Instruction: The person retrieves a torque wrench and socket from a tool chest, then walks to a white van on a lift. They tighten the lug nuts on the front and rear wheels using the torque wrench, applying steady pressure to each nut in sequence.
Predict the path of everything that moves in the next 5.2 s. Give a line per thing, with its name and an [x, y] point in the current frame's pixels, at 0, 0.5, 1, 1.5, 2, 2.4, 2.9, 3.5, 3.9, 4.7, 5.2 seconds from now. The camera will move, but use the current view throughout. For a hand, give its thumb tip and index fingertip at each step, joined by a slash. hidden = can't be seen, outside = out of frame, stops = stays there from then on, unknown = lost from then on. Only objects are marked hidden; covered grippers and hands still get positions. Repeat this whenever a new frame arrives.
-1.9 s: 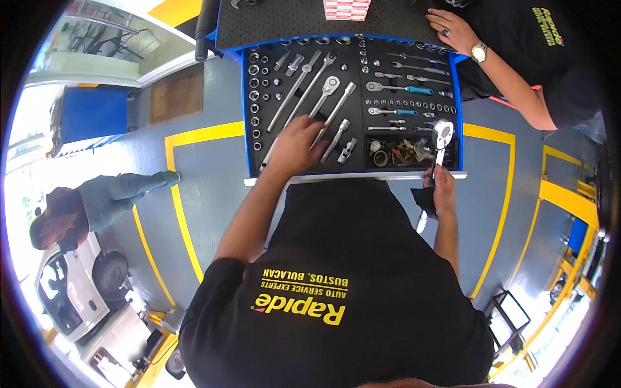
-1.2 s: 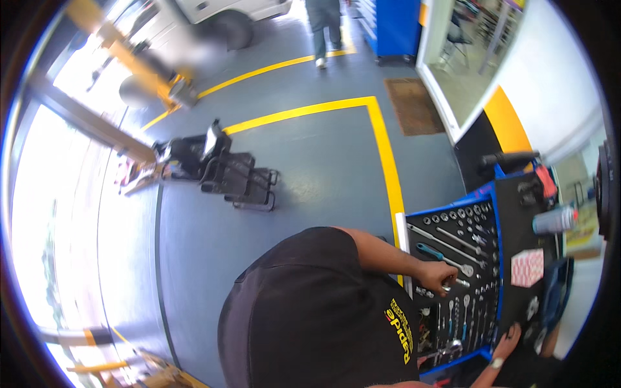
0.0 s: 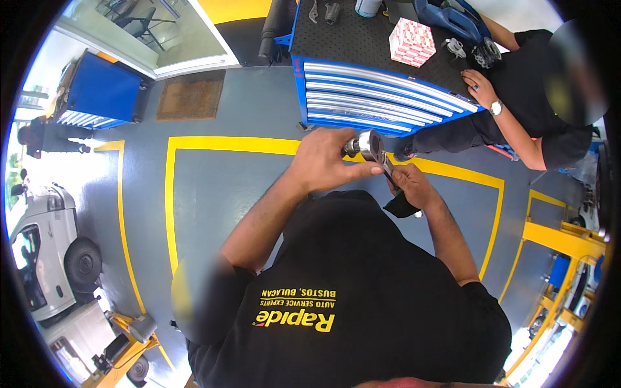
long chrome torque wrench: [391, 177] [412, 191] [416, 217] [421, 249] [428, 241] [428, 238] [424, 224] [419, 205] [418, 204] [406, 201] [408, 204]
teal and black cloth: [401, 206] [427, 211] [417, 233] [415, 267] [423, 262] [426, 258] [422, 241] [417, 222] [416, 221] [410, 219] [409, 223]
chrome extension bar: [350, 146] [375, 175] [386, 188] [407, 218] [415, 210] [409, 211] [401, 195] [399, 173] [398, 173] [380, 177] [384, 178]
chrome socket: hidden hidden hidden hidden [312, 136] hidden hidden hidden [315, 153] [319, 129] [329, 128]
deep blue tool drawer: [357, 126] [357, 126] [359, 113] [366, 126] [364, 140] [358, 128] stops
gray and red impact wrench: hidden hidden hidden [337, 115] [337, 115] [336, 153] [342, 149] [344, 151] [332, 148] [334, 147] [340, 147]
left hand: [377, 168]/[354, 142] [400, 188]/[385, 188] [328, 110]/[331, 110] [333, 133]/[334, 134] [334, 177]/[333, 182] [318, 138]/[314, 148] [331, 146]/[327, 142] [328, 163]/[323, 158] [320, 154]/[313, 159] [332, 136]/[326, 133] [332, 130]/[324, 131]
right hand: [392, 170]/[392, 187] [408, 193]/[409, 197] [413, 214]/[418, 224] [421, 244]/[418, 258] [429, 238]/[425, 252] [428, 236]/[428, 248] [422, 218]/[423, 231] [420, 199]/[417, 215] [418, 199]/[416, 213] [407, 201]/[409, 213] [407, 200]/[408, 215]

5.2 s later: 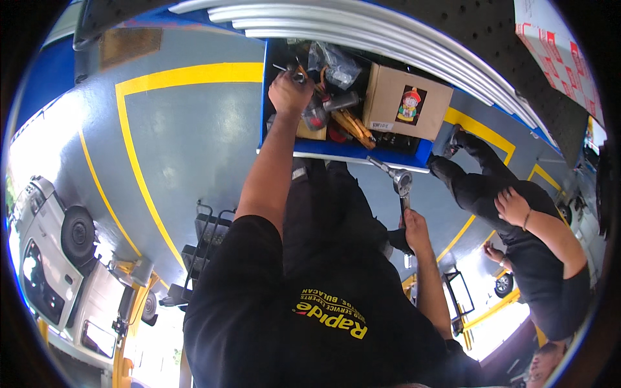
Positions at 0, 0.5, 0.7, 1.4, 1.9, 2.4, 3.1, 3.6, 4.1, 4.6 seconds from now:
long chrome torque wrench: [406, 210] [403, 214] [403, 212] [407, 208] [373, 129] [329, 107] [366, 128] [259, 366] [137, 361] [98, 321]
teal and black cloth: [400, 240] [398, 242] [398, 239] [404, 234] [369, 159] [332, 132] [373, 171] [298, 376] [169, 372] [103, 325]
chrome extension bar: [380, 166] [377, 170] [374, 169] [380, 165] [333, 78] [288, 70] [289, 81] [157, 333] [122, 350] [102, 318]
chrome socket: [299, 77] [297, 76] [294, 77] [289, 81] [293, 84] [295, 79] [213, 149] [118, 328] [124, 354] [107, 325]
gray and red impact wrench: [317, 110] [317, 109] [317, 110] [317, 111] [319, 112] [312, 109] [298, 102] hidden hidden hidden
left hand: [306, 78]/[293, 76] [312, 75]/[296, 71] [310, 80]/[293, 75] [302, 83]/[293, 81] [306, 85]/[295, 79] [305, 81]/[295, 78] [217, 129]/[220, 128] [87, 286]/[109, 295] [112, 341]/[120, 344] [102, 318]/[109, 315]
right hand: [406, 209]/[402, 223] [402, 213]/[400, 227] [401, 210]/[400, 223] [407, 204]/[405, 219] [361, 136]/[368, 135] [321, 114]/[325, 111] [347, 146]/[365, 145] outside/[270, 332] [139, 378]/[146, 347] [100, 330]/[102, 314]

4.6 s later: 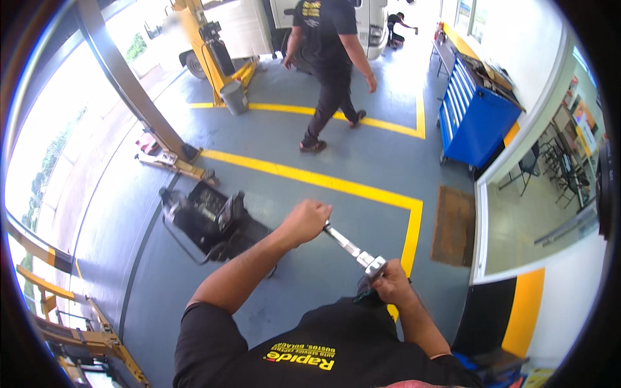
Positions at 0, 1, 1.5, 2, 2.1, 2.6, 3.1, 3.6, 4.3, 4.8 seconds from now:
long chrome torque wrench: [371, 279] [287, 64] [238, 30] [198, 52] [192, 55] [177, 59] [173, 68] [180, 66] [194, 65] [198, 65]
teal and black cloth: [369, 295] [304, 61] [269, 44] [216, 54] [212, 56] [195, 63] [184, 65] [187, 62] [197, 60] [201, 60]
chrome extension bar: [346, 244] [273, 57] [226, 24] hidden hidden hidden [160, 72] [175, 68] [193, 66] [198, 68]
chrome socket: [325, 225] [267, 53] [225, 20] [188, 40] [183, 43] [164, 56] [160, 69] [176, 66] [194, 64] [199, 66]
left hand: [328, 208]/[321, 220] [283, 58]/[284, 60] [226, 26]/[232, 30] [176, 47]/[179, 48] [171, 50]/[175, 51] [161, 53]/[165, 54] [159, 71]/[161, 72] [174, 69]/[175, 70] [192, 66]/[193, 68] [196, 67]/[197, 69]
right hand: [368, 281]/[366, 279] [281, 65]/[282, 65] [270, 37]/[268, 40] [210, 53]/[211, 58] [208, 55]/[208, 60] [193, 64]/[191, 66] [184, 65]/[185, 66] [187, 61]/[189, 61] [197, 60]/[199, 60] [201, 60]/[203, 60]

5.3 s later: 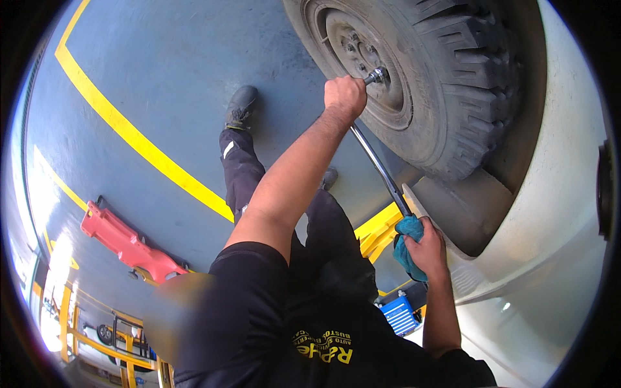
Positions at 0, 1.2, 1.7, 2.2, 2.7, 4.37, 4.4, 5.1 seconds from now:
long chrome torque wrench: [381, 170] [378, 164] [375, 163] [377, 163] [373, 158] [368, 150] [368, 151] [365, 155]
teal and black cloth: [408, 247] [401, 225] [397, 219] [394, 209] [391, 207] [396, 216] stops
chrome socket: [379, 75] [380, 71] [374, 69] [383, 70] [383, 70] [370, 56] [370, 55] [364, 60]
left hand: [366, 91]/[354, 93] [387, 76]/[371, 71] [384, 72]/[368, 69] [387, 73]/[371, 71] [385, 74]/[368, 70] [381, 64]/[366, 60] [381, 63]/[367, 59] [370, 63]/[358, 64]
right hand: [407, 235]/[417, 221] [396, 218]/[405, 210] [395, 211]/[404, 205] [392, 205]/[400, 199] [389, 201]/[396, 194] [393, 205]/[401, 197] [393, 204]/[401, 196] [390, 205]/[397, 193]

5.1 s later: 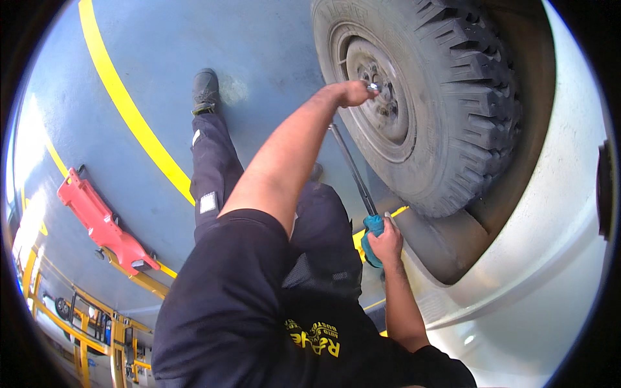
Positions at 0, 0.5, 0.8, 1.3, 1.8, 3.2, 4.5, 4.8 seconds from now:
long chrome torque wrench: [356, 178] [359, 161] [362, 160] [354, 158] [352, 160] [360, 159] [351, 159] [349, 156]
teal and black cloth: [372, 239] [378, 242] [380, 234] [371, 215] [368, 233] [384, 236] [369, 226] [365, 212]
chrome socket: [374, 88] [369, 69] [371, 68] [366, 67] [369, 68] [363, 74] stops
left hand: [379, 92]/[366, 90] [366, 77]/[357, 75] [369, 76]/[361, 74] [372, 75]/[359, 68] [371, 75]/[360, 70] [356, 82]/[352, 84] [344, 95]/[334, 92] [334, 89]/[331, 89]
right hand: [372, 229]/[380, 218] [381, 228]/[392, 212] [382, 223]/[393, 209] [369, 212]/[379, 205] [367, 224]/[378, 213] [383, 220]/[396, 201] [366, 212]/[376, 203] [362, 206]/[371, 197]

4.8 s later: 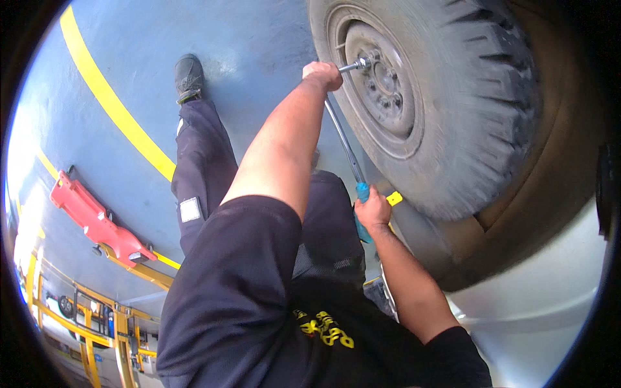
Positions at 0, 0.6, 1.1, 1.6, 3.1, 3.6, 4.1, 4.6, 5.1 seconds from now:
long chrome torque wrench: [347, 148] [336, 170] [357, 171] [355, 167] [350, 164] [347, 179] [367, 189] [362, 183] [359, 180]
teal and black cloth: [363, 206] [356, 242] [373, 243] [368, 230] [361, 220] [364, 240] [383, 266] [371, 253] [371, 233]
chrome extension bar: [347, 68] [333, 90] [354, 89] [358, 90] [353, 88] [352, 104] [371, 106] [374, 106] [368, 100]
chrome socket: [364, 63] [348, 83] [366, 86] [370, 87] [364, 84] [364, 99] [380, 104] [384, 104] [378, 98]
left hand: [332, 77]/[329, 76] [332, 95]/[320, 98] [344, 95]/[342, 95] [354, 99]/[345, 94] [354, 89]/[340, 94] [352, 111]/[337, 114] [367, 110]/[356, 111] [376, 113]/[365, 109] [361, 105]/[356, 100]
right hand: [359, 200]/[368, 191] [357, 230]/[368, 215] [371, 229]/[381, 214] [369, 219]/[377, 210] [362, 212]/[369, 203] [363, 232]/[371, 224] [387, 255]/[395, 241] [376, 243]/[384, 234] [370, 227]/[378, 220]

